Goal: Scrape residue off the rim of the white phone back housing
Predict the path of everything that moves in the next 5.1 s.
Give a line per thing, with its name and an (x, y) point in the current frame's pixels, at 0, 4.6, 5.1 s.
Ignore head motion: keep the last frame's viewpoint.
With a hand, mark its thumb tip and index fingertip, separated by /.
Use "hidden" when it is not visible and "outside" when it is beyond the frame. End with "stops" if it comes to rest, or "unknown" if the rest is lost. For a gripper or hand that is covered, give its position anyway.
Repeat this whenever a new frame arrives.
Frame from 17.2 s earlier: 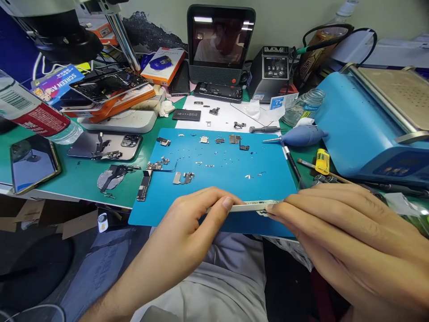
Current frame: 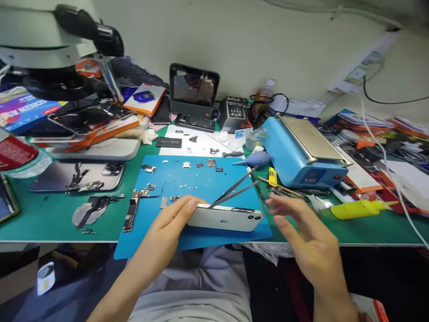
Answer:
long metal tweezers: (233, 191) (237, 204) (249, 208)
left hand: (196, 196)/(205, 211) (212, 207)/(201, 203) (210, 205)/(208, 206)
right hand: (275, 213)/(272, 196) (234, 213)/(233, 222) (232, 213)/(227, 216)

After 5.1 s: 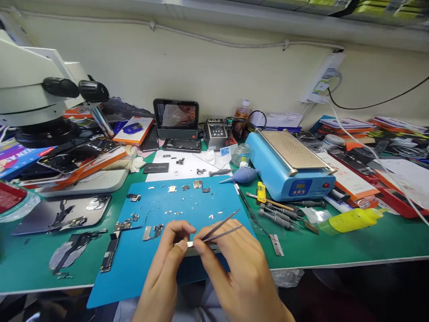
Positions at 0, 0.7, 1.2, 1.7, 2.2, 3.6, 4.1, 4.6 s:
white phone back housing: (201, 248) (194, 243) (190, 244) (191, 245) (192, 245) (187, 243) stops
long metal tweezers: (219, 232) (237, 222) (223, 230) (227, 235) (226, 244) hidden hidden (222, 236)
left hand: (188, 230)/(190, 231) (176, 229)/(185, 252) (176, 230)/(186, 251) (177, 234)/(189, 251) (176, 233)/(189, 252) (163, 229)/(176, 250) (166, 228)/(176, 251) (172, 225)/(169, 253)
right hand: (199, 239)/(197, 243) (202, 232)/(196, 236) (186, 243)/(203, 228) (208, 236)/(199, 238) (206, 242)/(198, 242) unknown

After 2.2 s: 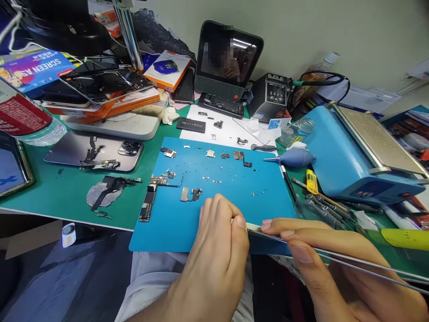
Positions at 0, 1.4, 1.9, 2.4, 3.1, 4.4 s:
white phone back housing: (261, 233) (258, 230) (255, 231) (255, 230) (263, 235) (273, 234)
long metal tweezers: (349, 260) hidden hidden (334, 245) (354, 240) (268, 198)
left hand: (235, 211)/(247, 235) (223, 204)/(235, 231) (228, 204)/(234, 231) (234, 203)/(223, 230) (230, 200)/(220, 228) (244, 204)/(232, 217)

